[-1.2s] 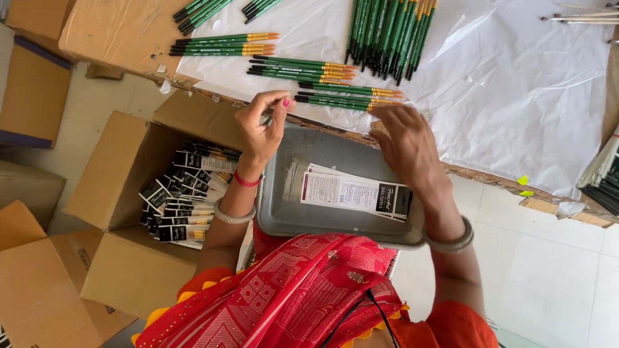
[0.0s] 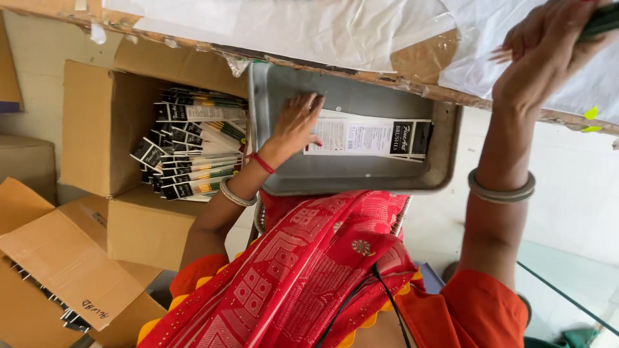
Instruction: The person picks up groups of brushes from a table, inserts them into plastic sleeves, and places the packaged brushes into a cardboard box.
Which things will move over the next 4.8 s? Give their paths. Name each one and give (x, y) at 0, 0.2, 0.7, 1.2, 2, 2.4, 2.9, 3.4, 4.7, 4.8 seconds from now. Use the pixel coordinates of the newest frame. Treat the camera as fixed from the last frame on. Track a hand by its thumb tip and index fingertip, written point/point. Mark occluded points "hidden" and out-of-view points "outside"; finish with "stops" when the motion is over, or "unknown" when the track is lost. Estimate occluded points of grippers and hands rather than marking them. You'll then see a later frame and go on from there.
bunch of green paintbrushes: (566, 35) (404, 132) (348, 151) (396, 118) (529, 98) (448, 34) (361, 87) hidden hidden hidden
plastic sleeve with printed card: (368, 136) (354, 135) (322, 143) (338, 147) (360, 91) (357, 96) (350, 98) (367, 100) (357, 169) (357, 169)
plastic sleeve with printed card: hidden hidden hidden hidden hidden hidden hidden (286, 136) (302, 131) (298, 127)
left hand: (323, 141)/(326, 103) (313, 145)/(314, 106) (310, 138)/(316, 116) (345, 116)/(352, 85) (340, 110)/(366, 93) (359, 109)/(358, 94) (355, 97)/(341, 91) (316, 88)/(298, 29) (319, 149)/(320, 134) (319, 147)/(319, 132)
right hand: (585, 5)/(552, 33) (373, 134)/(390, 133) (347, 153)/(341, 145) (356, 128)/(361, 95) (464, 89)/(434, 97) (408, 28)/(413, 43) (454, 99)/(457, 54) (365, 119)/(361, 109) (278, 13)/outside (283, 19)/outside

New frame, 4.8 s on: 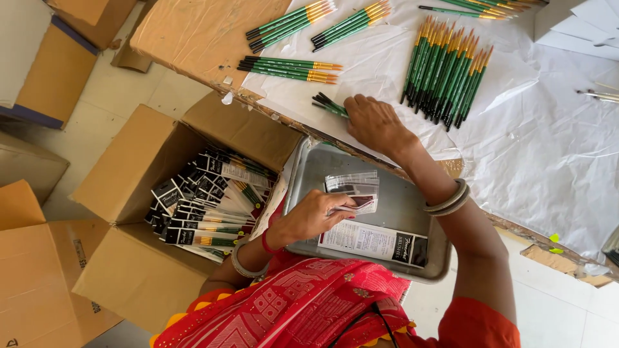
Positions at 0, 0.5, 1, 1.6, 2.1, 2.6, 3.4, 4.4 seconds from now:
bunch of green paintbrushes: (350, 114) (475, 144) (450, 143) (390, 176) hidden hidden hidden hidden
plastic sleeve with printed card: (352, 194) (364, 165) (381, 157) (395, 176) (396, 196) (357, 246) stops
plastic sleeve with printed card: hidden hidden hidden hidden (365, 172) (373, 200) (317, 182) (336, 193)
left hand: (351, 217)/(355, 205) (362, 194)/(366, 183) (376, 183)/(370, 175) (378, 181)/(372, 177) (353, 149)/(365, 123) (370, 205)/(385, 185) (325, 202)/(324, 193) (341, 211)/(340, 201)
right hand: (347, 126)/(353, 109) (453, 130)/(449, 152) (444, 129)/(440, 131) (398, 187)/(408, 165) (390, 211)/(387, 199) (400, 192)/(389, 190) (326, 89)/(325, 84) (370, 254)/(365, 261)

